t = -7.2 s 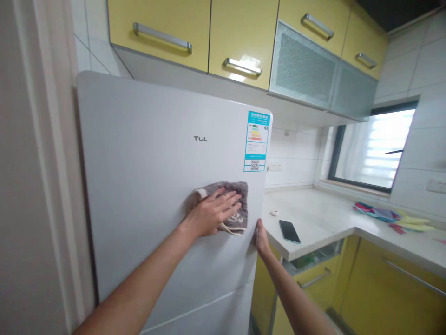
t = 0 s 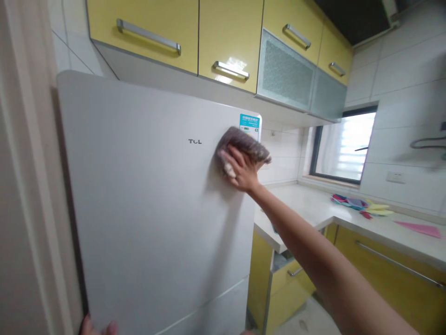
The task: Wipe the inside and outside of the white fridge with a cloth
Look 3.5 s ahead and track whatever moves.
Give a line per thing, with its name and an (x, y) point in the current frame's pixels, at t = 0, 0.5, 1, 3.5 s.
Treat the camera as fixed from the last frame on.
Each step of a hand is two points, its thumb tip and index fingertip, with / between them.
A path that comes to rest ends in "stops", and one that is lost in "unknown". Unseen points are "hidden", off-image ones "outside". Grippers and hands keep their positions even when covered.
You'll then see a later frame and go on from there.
gray-brown patterned cloth: (242, 149) (233, 236) (210, 97) (216, 224)
right hand: (226, 175)/(224, 157) (222, 258)/(212, 244) (176, 110)/(178, 84) (196, 248)/(197, 224)

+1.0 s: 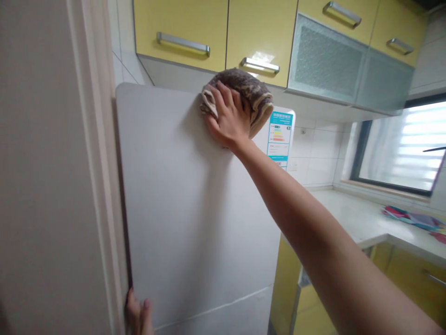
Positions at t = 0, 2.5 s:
gray-brown patterned cloth: (240, 96) (242, 226)
left hand: (145, 296)/(127, 288) (133, 307)/(130, 298)
right hand: (207, 111)/(210, 85) (221, 247)/(223, 224)

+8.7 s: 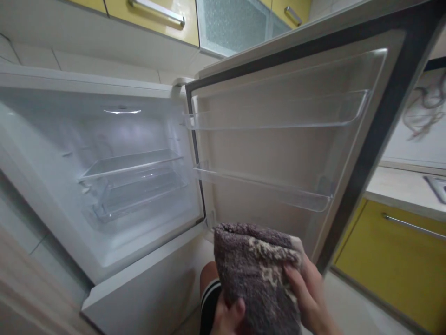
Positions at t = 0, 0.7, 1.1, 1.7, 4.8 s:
gray-brown patterned cloth: (256, 274) (261, 239) (252, 239) (242, 239) (243, 260)
white upper fridge door: (275, 154) (275, 150) (275, 145) (278, 144) hidden
left hand: (248, 285)/(248, 269) (266, 243)/(263, 242) unknown
right hand: (288, 264)/(279, 251) (275, 250)/(287, 259) (272, 253)/(291, 262) (326, 221)/(354, 208) unknown

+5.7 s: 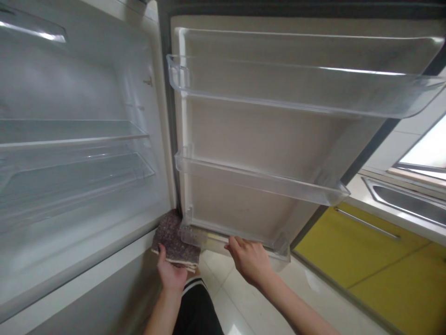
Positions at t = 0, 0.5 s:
gray-brown patterned cloth: (177, 242) (234, 272)
left hand: (163, 245)/(170, 237) (222, 254)/(230, 249)

